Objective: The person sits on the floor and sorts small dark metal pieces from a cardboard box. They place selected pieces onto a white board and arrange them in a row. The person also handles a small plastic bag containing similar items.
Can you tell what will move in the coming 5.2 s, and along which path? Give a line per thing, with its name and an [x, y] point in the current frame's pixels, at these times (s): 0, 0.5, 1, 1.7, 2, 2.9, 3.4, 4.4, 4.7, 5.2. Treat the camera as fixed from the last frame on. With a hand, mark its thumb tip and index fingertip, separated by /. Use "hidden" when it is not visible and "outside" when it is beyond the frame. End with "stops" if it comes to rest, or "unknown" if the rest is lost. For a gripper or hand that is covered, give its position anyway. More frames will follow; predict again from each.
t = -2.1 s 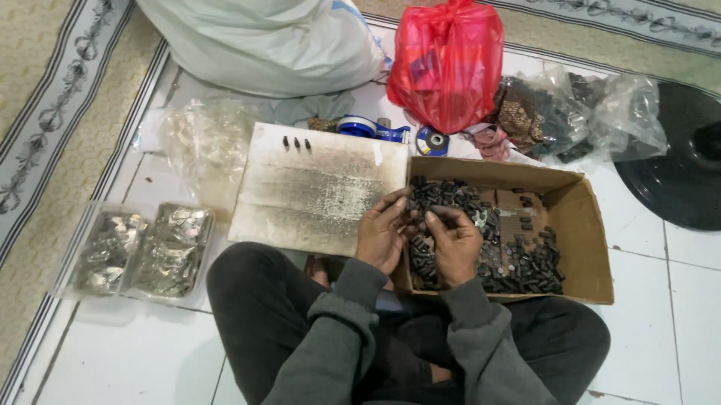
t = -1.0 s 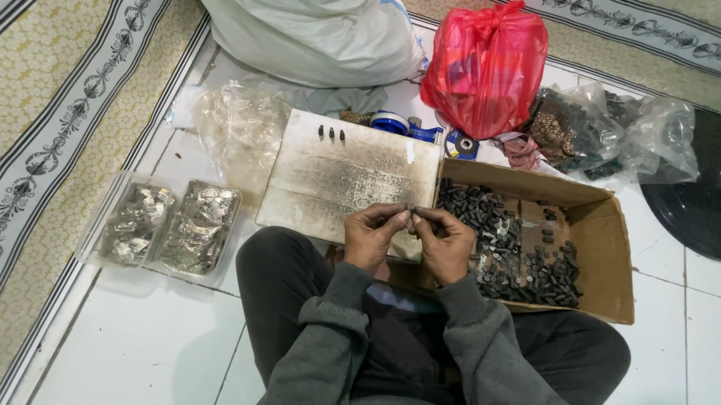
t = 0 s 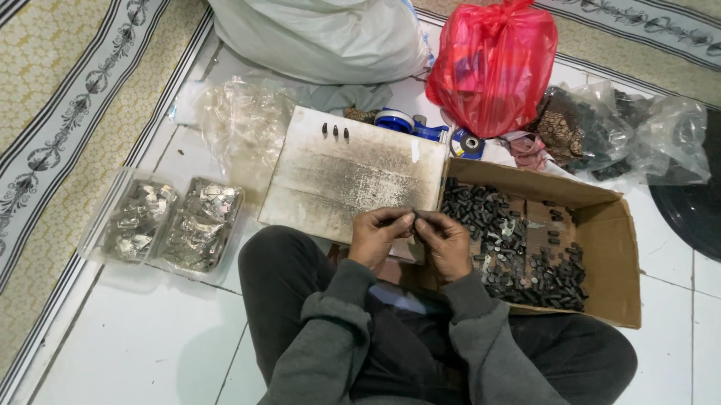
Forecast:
small dark metal piece: [416, 215] [372, 159] [357, 138] stops
left hand: [417, 217]/[411, 209] [365, 164]/[358, 154] [355, 152]/[351, 152] [364, 171]/[358, 166] [443, 208]/[443, 204] [452, 238]/[444, 244] [464, 227]/[460, 216] [433, 203]/[428, 194] [432, 205]/[427, 193] [436, 209]/[437, 203]
right hand: [415, 220]/[417, 211] [378, 162]/[380, 152] [369, 152]/[371, 128] [380, 174]/[388, 145] [492, 211]/[494, 199] [473, 241]/[470, 236] [475, 238]/[475, 230] [447, 209]/[454, 203] [452, 212]/[457, 206] [452, 212]/[455, 206]

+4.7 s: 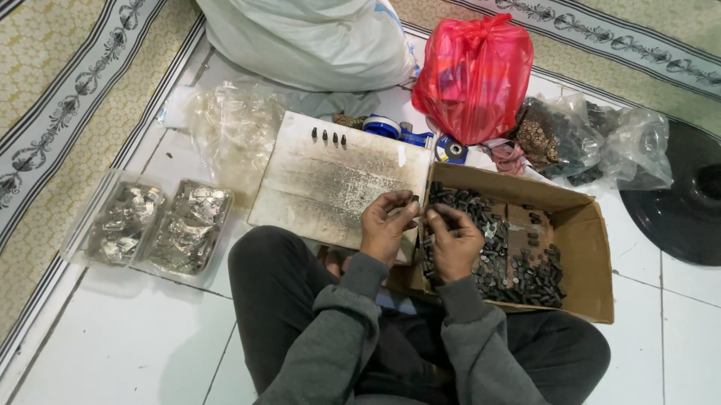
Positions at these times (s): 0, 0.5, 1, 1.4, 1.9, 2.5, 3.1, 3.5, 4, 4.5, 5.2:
small dark metal piece: [415, 199] [425, 210] [423, 220] [420, 219] [386, 191] [355, 146] stops
left hand: [415, 205]/[409, 194] [418, 209]/[419, 203] [419, 220]/[418, 213] [416, 217]/[415, 209] [383, 195]/[377, 188] [352, 160]/[345, 155] [348, 168]/[342, 163] [424, 194]/[424, 190] [434, 231]/[433, 234] [432, 229]/[430, 235] [452, 214]/[450, 204]
right hand: [433, 212]/[438, 206] [433, 212]/[436, 206] [428, 222]/[425, 218] [427, 219]/[424, 210] [389, 194]/[391, 190] [366, 162]/[380, 135] [366, 171]/[381, 140] [461, 198]/[464, 182] [448, 243]/[444, 240] [453, 239]/[452, 237] [470, 228]/[477, 222]

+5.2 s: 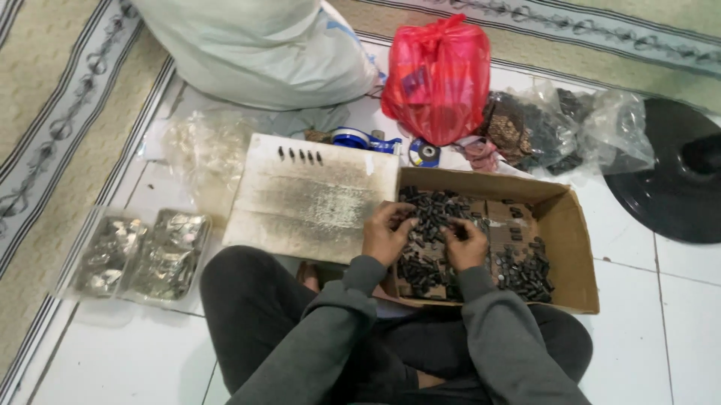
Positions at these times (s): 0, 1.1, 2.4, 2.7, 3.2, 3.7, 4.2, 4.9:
small dark metal piece: [412, 214] [382, 208] [381, 226] [381, 223] [381, 226] [345, 196] [325, 163] [323, 161]
left hand: [413, 218]/[411, 208] [374, 212]/[375, 205] [376, 223]/[376, 220] [376, 223]/[377, 219] [377, 224]/[378, 222] [340, 201]/[335, 191] [323, 180]/[321, 174] [333, 188]/[328, 182]
right hand: [445, 229]/[451, 222] [391, 207]/[395, 200] [385, 231]/[383, 224] [387, 229]/[386, 221] [384, 232]/[389, 222] [354, 199]/[360, 194] [342, 175]/[350, 163] [343, 185]/[348, 165]

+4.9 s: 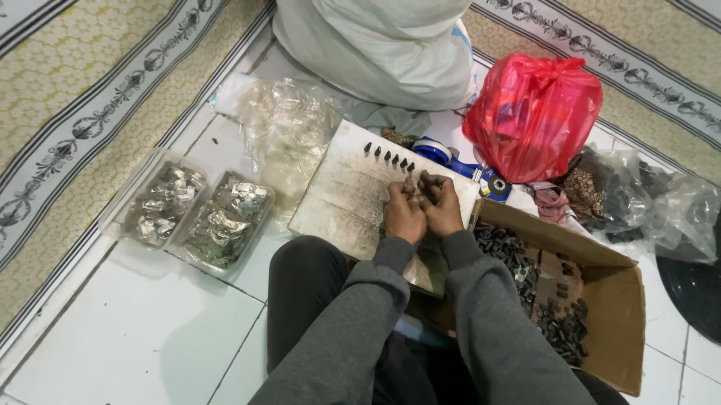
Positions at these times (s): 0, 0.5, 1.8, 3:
left hand: [411, 198]/[408, 191] [476, 263]/[478, 255] [455, 265]/[450, 255] [484, 254]/[478, 248]
right hand: [419, 197]/[429, 178] [491, 261]/[502, 248] [485, 277]/[481, 270] [486, 276]/[488, 273]

